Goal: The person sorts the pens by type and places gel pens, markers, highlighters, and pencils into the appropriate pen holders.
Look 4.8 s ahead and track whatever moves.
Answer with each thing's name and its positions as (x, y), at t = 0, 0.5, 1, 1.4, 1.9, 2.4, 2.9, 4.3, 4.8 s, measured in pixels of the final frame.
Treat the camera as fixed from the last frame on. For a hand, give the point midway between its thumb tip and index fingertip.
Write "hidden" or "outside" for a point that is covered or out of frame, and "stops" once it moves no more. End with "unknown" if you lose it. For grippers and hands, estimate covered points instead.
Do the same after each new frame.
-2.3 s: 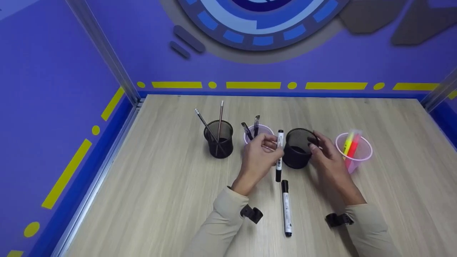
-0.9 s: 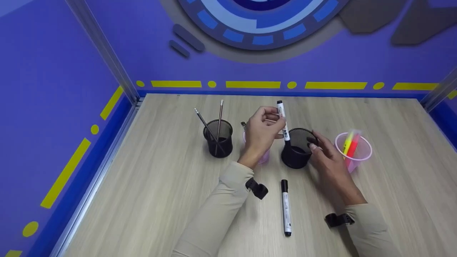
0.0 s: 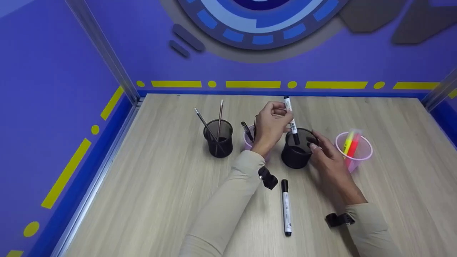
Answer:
thin white marker with black cap: (291, 120) (294, 125) (296, 133) (298, 137) (298, 140) (299, 143) (301, 146) (296, 144) (296, 142)
left hand: (292, 113) (296, 119) (299, 126) (301, 130) (303, 132) (304, 133) (307, 135) (302, 129) (300, 138)

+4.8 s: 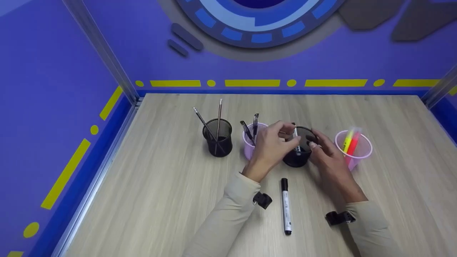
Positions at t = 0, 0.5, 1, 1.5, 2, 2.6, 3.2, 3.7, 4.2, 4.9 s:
thick white marker with black cap: (286, 206) (286, 206) (286, 206) (286, 206) (282, 202) (278, 200) (279, 191) (283, 178) (287, 166) (285, 149)
left hand: (299, 136) (296, 154) (288, 172) (286, 187) (284, 188) (282, 190) (286, 182) (290, 170) (291, 160) (287, 142)

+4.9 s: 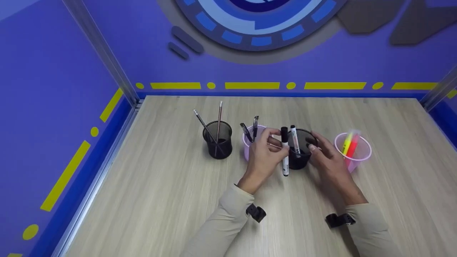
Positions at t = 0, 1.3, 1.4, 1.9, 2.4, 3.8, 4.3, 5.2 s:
thick white marker with black cap: (285, 151) (289, 131) (289, 131) (291, 134) (294, 139) (295, 146) stops
left hand: (287, 144) (288, 123) (287, 122) (290, 125) (295, 132) (299, 139) (298, 138) (296, 133)

